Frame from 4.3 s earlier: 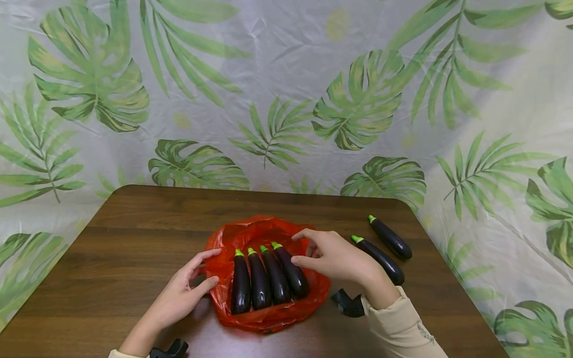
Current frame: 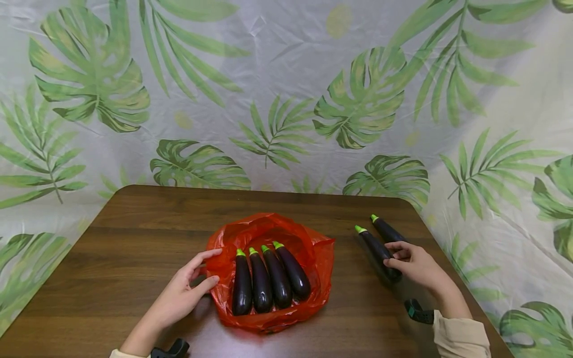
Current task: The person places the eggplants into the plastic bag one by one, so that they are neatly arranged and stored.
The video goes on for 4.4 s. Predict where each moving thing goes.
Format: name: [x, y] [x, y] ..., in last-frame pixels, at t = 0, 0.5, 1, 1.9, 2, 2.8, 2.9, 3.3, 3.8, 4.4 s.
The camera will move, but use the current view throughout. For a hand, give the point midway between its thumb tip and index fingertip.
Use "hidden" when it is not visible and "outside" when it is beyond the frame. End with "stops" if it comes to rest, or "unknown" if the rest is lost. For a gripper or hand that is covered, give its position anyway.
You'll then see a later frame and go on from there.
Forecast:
dark purple eggplant: [380, 253] [375, 239] [364, 225] [327, 218] [324, 219] [286, 234] [283, 235] [272, 243] [264, 253] [267, 263]
right hand: [387, 253] [383, 239] [373, 225] [337, 220] [333, 221] [295, 236] [292, 237] [281, 245] [272, 255] [272, 263]

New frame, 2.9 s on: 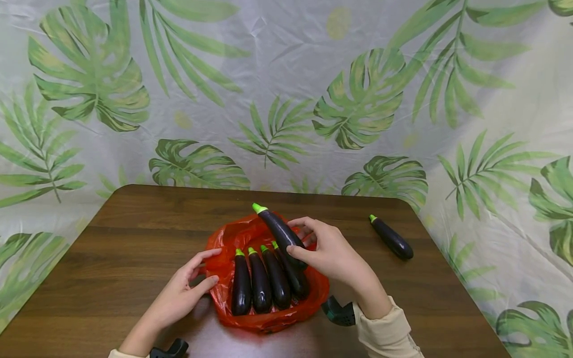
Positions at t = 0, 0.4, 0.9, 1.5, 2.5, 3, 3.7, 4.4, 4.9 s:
dark purple eggplant: [283, 235] [272, 243] [264, 253] [266, 263] [256, 270] [253, 274] stops
right hand: [291, 237] [281, 245] [271, 255] [271, 263] [259, 268] [254, 268] [249, 270] [260, 259] [275, 248]

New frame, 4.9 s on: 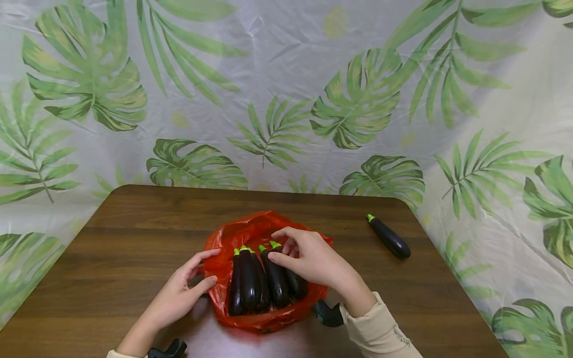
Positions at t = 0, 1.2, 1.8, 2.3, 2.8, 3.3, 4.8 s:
right hand: [273, 247] [358, 210] [377, 216] [391, 224] [394, 230] stops

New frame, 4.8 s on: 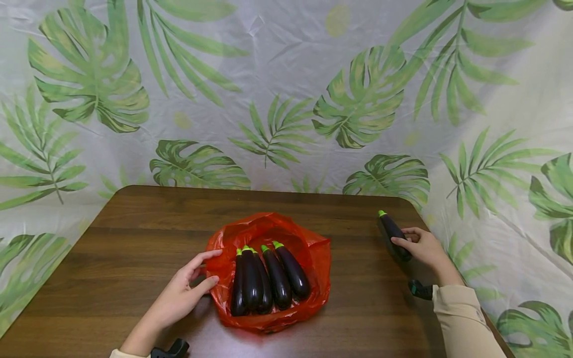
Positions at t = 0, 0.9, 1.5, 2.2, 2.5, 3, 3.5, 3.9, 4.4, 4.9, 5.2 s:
dark purple eggplant: [395, 236] [396, 229] [392, 221] [385, 209] [378, 204] [363, 199] [346, 199] [327, 203] [303, 214] [287, 229] [284, 236]
right hand: [400, 234] [399, 227] [397, 219] [389, 207] [383, 203] [369, 198] [352, 199] [334, 205] [311, 216] [294, 229] [290, 237]

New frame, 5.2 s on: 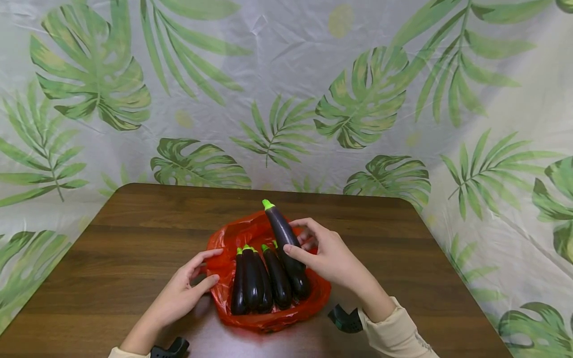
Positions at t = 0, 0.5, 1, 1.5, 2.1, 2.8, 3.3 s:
dark purple eggplant: [285, 236] [284, 241] [272, 249] [282, 254] [285, 259] [286, 266] [286, 267]
right hand: [291, 237] [289, 241] [278, 252] [287, 254] [288, 256] stops

